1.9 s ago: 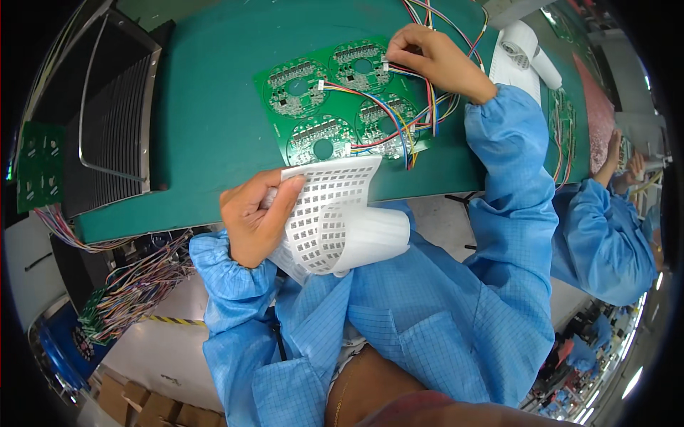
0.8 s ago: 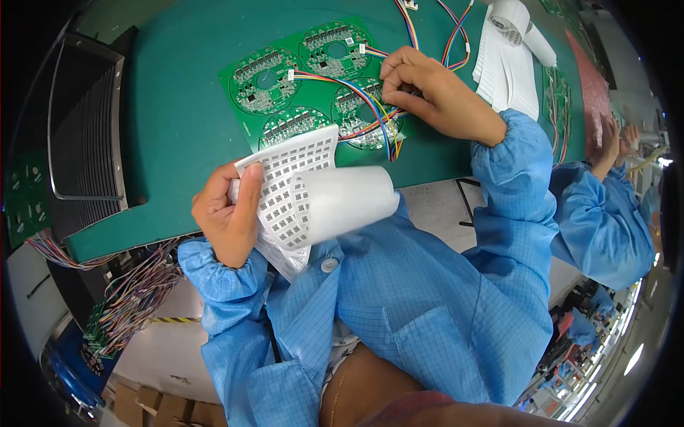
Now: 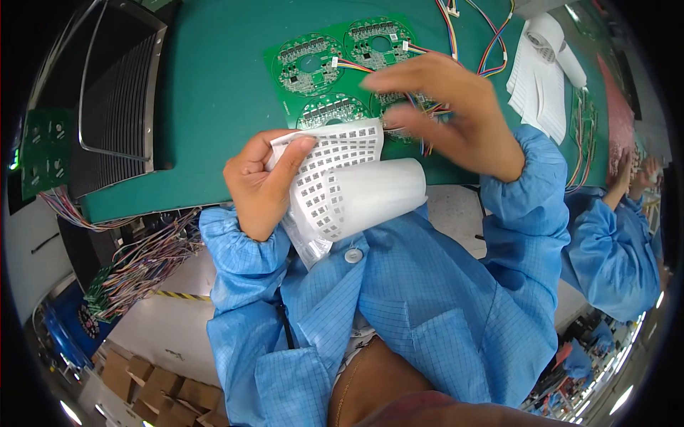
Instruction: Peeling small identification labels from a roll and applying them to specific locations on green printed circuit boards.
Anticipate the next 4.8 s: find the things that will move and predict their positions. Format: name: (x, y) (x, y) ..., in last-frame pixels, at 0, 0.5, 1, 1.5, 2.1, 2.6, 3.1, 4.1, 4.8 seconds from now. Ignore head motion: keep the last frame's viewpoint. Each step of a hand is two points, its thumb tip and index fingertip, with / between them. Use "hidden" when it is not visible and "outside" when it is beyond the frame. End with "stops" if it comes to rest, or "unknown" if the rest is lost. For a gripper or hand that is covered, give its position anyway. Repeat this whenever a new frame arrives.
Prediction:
white roll of square QR labels: (344, 181) (340, 182) (329, 181) (305, 192) (301, 196) (308, 189) (323, 167) (199, 20) (194, 32)
white roll of narrow text labels: (308, 246) (304, 244) (304, 245) (285, 258) (279, 259) (287, 250) (305, 218) (186, 105) (186, 105)
green circuit board panel with wires: (351, 83) (351, 83) (351, 83) (351, 83) (351, 83) (351, 83) (351, 83) (351, 83) (367, 109)
left hand: (306, 141)/(300, 132) (291, 146)/(286, 137) (282, 145)/(281, 136) (249, 161)/(245, 152) (249, 169)/(244, 160) (257, 158)/(253, 149) (288, 129)/(283, 117) (165, 11)/(156, 6) (311, 187)/(309, 148)
right hand: (402, 111)/(385, 80) (362, 134)/(359, 117) (353, 131)/(348, 117) (368, 108)/(362, 97) (359, 120)/(359, 114) (327, 147)/(309, 122) (325, 128)/(318, 113) (331, 53)/(336, 48) (362, 60)/(360, 22)

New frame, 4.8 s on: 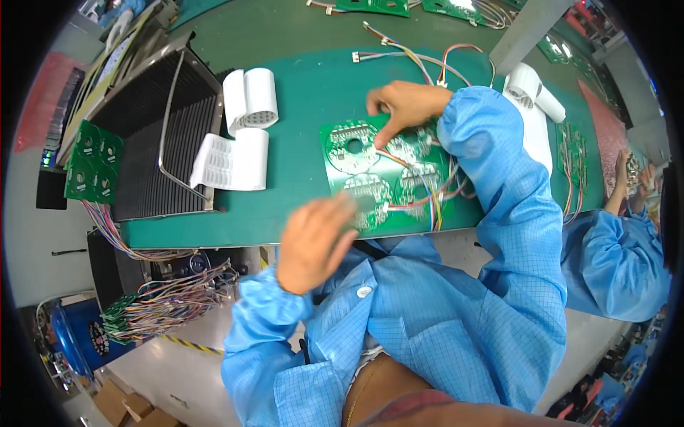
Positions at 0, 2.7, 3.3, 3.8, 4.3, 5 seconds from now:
white roll of square QR labels: (250, 98) (250, 98) (246, 100) (251, 92) (176, 115) (186, 285)
white roll of narrow text labels: (232, 160) (232, 160) (232, 160) (232, 160) (232, 160) (257, 154)
green circuit board panel with wires: (94, 162) hidden (375, 128) (377, 144) (365, 132) (365, 132)
left hand: (346, 231)/(346, 198) (107, 198)/(98, 209) (223, 114)/(210, 93) (187, 79)/(180, 72) (72, 140)/(66, 124) (129, 253)/(130, 240)

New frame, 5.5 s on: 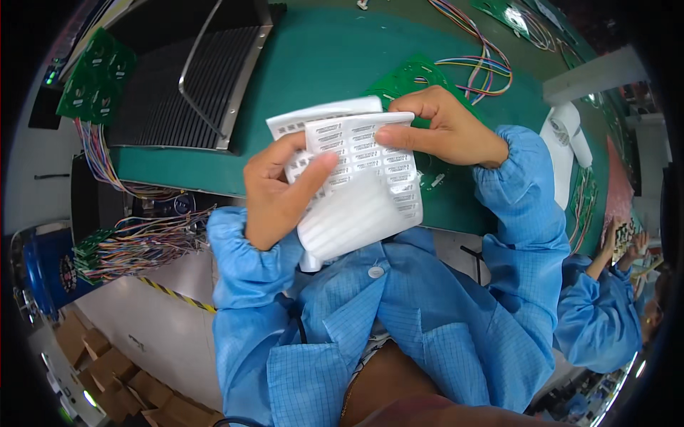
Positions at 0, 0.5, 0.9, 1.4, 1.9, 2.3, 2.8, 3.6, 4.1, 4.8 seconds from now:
white roll of square QR labels: (310, 115) (325, 133) (331, 140) (307, 150) (302, 137) (314, 144) (334, 123) (275, 161) (274, 143) (317, 127)
white roll of narrow text labels: (360, 184) (390, 206) (395, 207) (355, 195) (352, 187) (357, 203) (353, 177) (292, 219) (310, 201) (349, 198)
green circuit board panel with wires: (422, 117) (422, 117) (422, 117) (422, 117) (422, 117) (422, 117) (405, 102) (375, 116) (371, 114) (378, 118)
left hand: (329, 161)/(325, 136) (367, 148)/(363, 150) (364, 151)/(363, 155) (321, 156)/(320, 160) (315, 147)/(318, 149) (332, 157)/(334, 160) (344, 128)/(346, 134) (266, 155)/(276, 154) (283, 152)/(277, 138) (326, 157)/(321, 139)
right hand: (380, 150)/(390, 148) (393, 145)/(397, 125) (408, 142)/(416, 129) (502, 153)/(514, 144) (596, 84)/(609, 79) (460, 62)/(460, 62) (459, 97)/(455, 99) (428, 86)/(429, 79) (423, 81)/(420, 64) (378, 155)/(371, 123)

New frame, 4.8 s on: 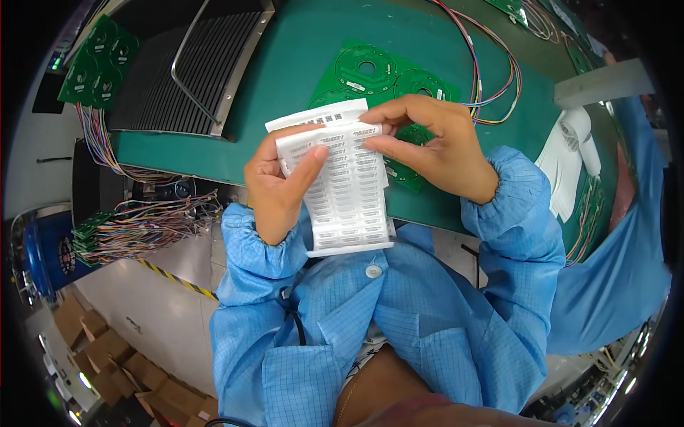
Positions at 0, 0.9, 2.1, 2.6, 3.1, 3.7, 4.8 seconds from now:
white roll of square QR labels: (318, 115) (311, 123) (297, 125) (310, 144) (304, 135) (315, 141) (236, 140)
white roll of narrow text labels: (344, 190) (335, 194) (325, 181) (352, 208) (327, 203) (336, 205) (272, 197)
left hand: (319, 146)/(315, 128) (304, 140)/(302, 132) (294, 139)/(299, 133) (315, 157)/(315, 147) (272, 155)/(290, 145) (292, 156)/(304, 152) (208, 172)/(230, 153)
right hand: (374, 147)/(368, 113) (388, 124)/(391, 111) (353, 114)/(346, 89) (354, 158)/(357, 144) (432, 149)/(437, 141) (402, 144)/(396, 121) (385, 130)/(392, 123)

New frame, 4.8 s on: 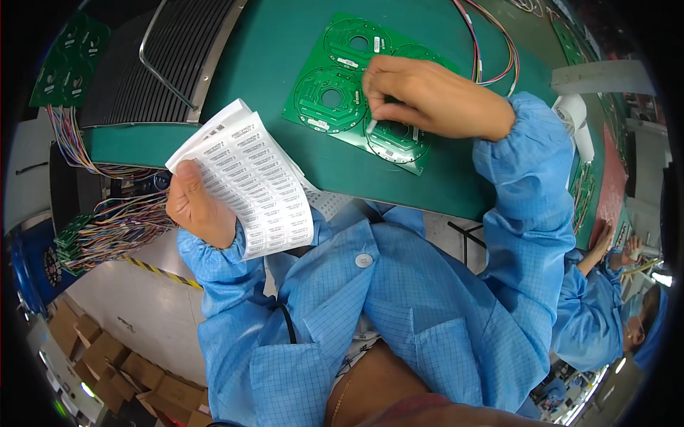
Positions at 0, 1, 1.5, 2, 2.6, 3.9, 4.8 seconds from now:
white roll of square QR labels: (214, 126) (316, 189) (274, 49) (347, 80) (297, 146) (424, 130) (415, 130)
white roll of narrow text labels: (256, 187) (233, 170) (99, 38) outside (305, 54) (268, 35) (268, 35)
green circuit board panel with wires: (369, 91) (368, 89) (373, 54) (429, 60) stops
left hand: (185, 165)/(208, 142) (144, 151)/(168, 115) unknown
right hand: (382, 110)/(388, 102) (395, 120)/(376, 81) (437, 99)/(425, 61) (487, 58)/(480, 62) (369, 26)/outside (454, 86)/(454, 54) (471, 74)/(471, 63)

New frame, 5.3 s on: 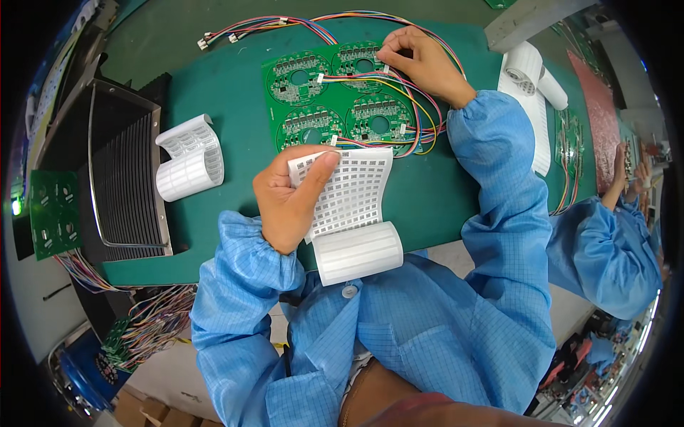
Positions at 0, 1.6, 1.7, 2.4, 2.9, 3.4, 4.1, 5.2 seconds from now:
white roll of square QR labels: (351, 211) (350, 201) (350, 200) (345, 210) (269, 212) (280, 224) (281, 223) hidden
green circuit board panel with wires: (340, 98) (340, 98) (340, 98) (340, 98) (340, 98) (340, 98) (340, 98) (384, 79)
left hand: (332, 161)/(330, 151) (324, 151)/(328, 142) (325, 150)/(328, 142) (320, 152)/(324, 148) (235, 170)/(238, 162) (262, 181)/(265, 170) (264, 180)/(268, 168) (231, 170)/(201, 125)
right hand: (383, 58)/(386, 58) (398, 117)/(398, 111) (397, 116)/(397, 109) (344, 152)/(345, 138) (343, 118)/(348, 112) (336, 125)/(341, 117) (319, 62)/(322, 58) (420, 44)/(422, 31)

